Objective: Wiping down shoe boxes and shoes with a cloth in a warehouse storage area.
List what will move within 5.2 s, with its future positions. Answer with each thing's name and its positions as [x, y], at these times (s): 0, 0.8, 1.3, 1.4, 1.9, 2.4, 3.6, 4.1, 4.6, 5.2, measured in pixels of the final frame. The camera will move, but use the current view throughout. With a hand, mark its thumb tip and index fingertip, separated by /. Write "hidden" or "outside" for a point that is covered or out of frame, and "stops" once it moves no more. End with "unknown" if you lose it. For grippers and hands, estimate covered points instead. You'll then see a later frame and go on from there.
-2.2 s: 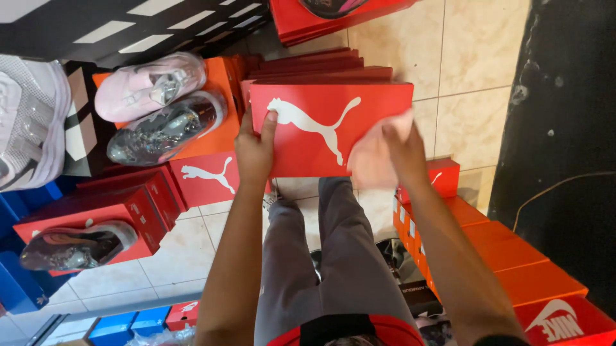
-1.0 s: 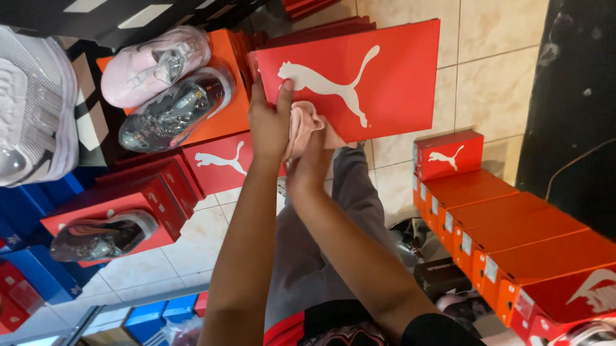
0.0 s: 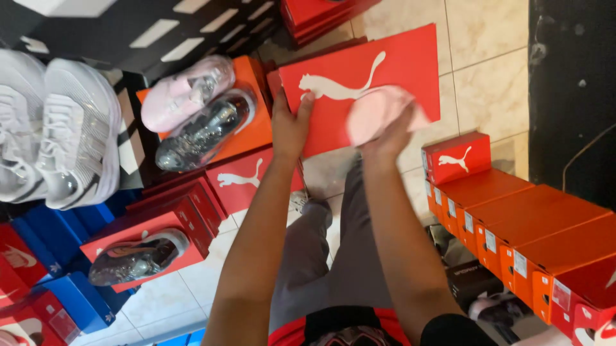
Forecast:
pink cloth: [380, 113] [309, 147] [361, 118] [313, 137] [372, 117] [371, 172] [297, 68] [290, 63] [293, 71] [294, 71]
left hand: [311, 90]/[283, 85] [311, 97]/[286, 90] [312, 94]/[287, 90] [313, 94]/[287, 89] [313, 93]/[288, 89] [311, 93]/[286, 88] [308, 83]/[281, 75] [303, 65]/[286, 68] [312, 82]/[289, 76] [314, 79]/[288, 71]
right hand: [398, 98]/[387, 97] [358, 121]/[347, 123] [396, 103]/[378, 99] [361, 116]/[345, 111] [392, 110]/[376, 105] [371, 149]/[359, 155] [369, 74]/[382, 24] stops

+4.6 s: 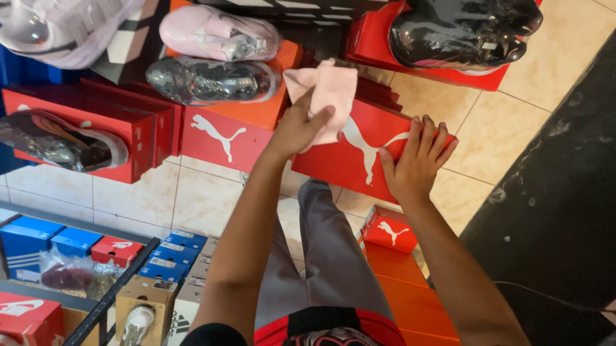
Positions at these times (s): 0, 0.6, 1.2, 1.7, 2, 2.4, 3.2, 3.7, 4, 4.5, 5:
red Puma shoe box with white logo: [369, 146] [369, 147] [369, 146] [368, 149] [366, 151] [361, 143] [411, 104] [395, 120] [396, 124] [395, 122] [389, 126]
pink cloth: [325, 98] [326, 99] [325, 95] [319, 109] [294, 160] [295, 184] [464, 90] [428, 83] [454, 101] [459, 107] [439, 95]
left hand: [334, 121]/[320, 97] [337, 120]/[322, 93] [338, 111]/[320, 88] [331, 125]/[313, 101] [303, 167]/[297, 154] [291, 174]/[305, 183] [487, 126]/[466, 88] [446, 115]/[448, 79] [463, 131]/[465, 94] [468, 133]/[481, 98] [457, 128]/[467, 92]
right hand: [380, 147]/[417, 118] [379, 148]/[416, 120] [378, 147]/[415, 119] [378, 148]/[414, 120] [375, 149]/[412, 122] [403, 148]/[414, 120] [505, 149]/[504, 119] [453, 171]/[471, 144] [450, 172]/[474, 132] [452, 180]/[470, 137] [452, 181]/[469, 139]

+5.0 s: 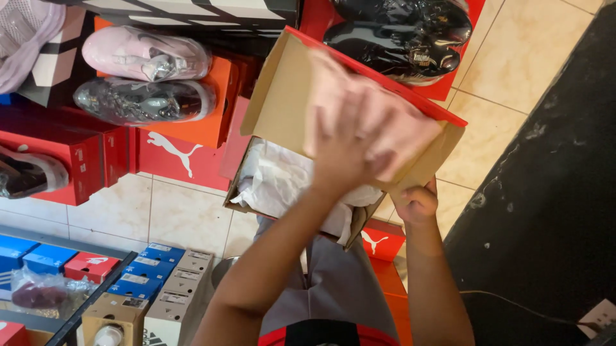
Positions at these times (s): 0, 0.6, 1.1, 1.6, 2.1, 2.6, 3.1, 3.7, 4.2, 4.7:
red Puma shoe box with white logo: [337, 142] [338, 143] [332, 143] [337, 141] [341, 142] [339, 143] [342, 146] [327, 209] [313, 194] [397, 279]
pink cloth: [366, 115] [310, 108] [331, 98] [354, 107] [357, 114] [373, 119] [365, 114] [234, 314] [232, 229] [318, 309]
left hand: [389, 148]/[391, 112] [347, 139]/[345, 105] [370, 131]/[367, 93] [382, 137]/[378, 99] [381, 144]/[374, 105] [391, 147]/[392, 109] [384, 146]/[386, 111] [236, 290]/[249, 290] [247, 202]/[244, 187] [331, 281]/[328, 261]
right hand: [403, 198]/[417, 154] [404, 196]/[418, 147] [400, 200]/[413, 152] [403, 200]/[414, 153] [402, 198]/[412, 141] [403, 203]/[416, 149] [406, 200]/[416, 149] [418, 237]/[400, 215] [361, 209]/[378, 189] [433, 303]/[450, 276]

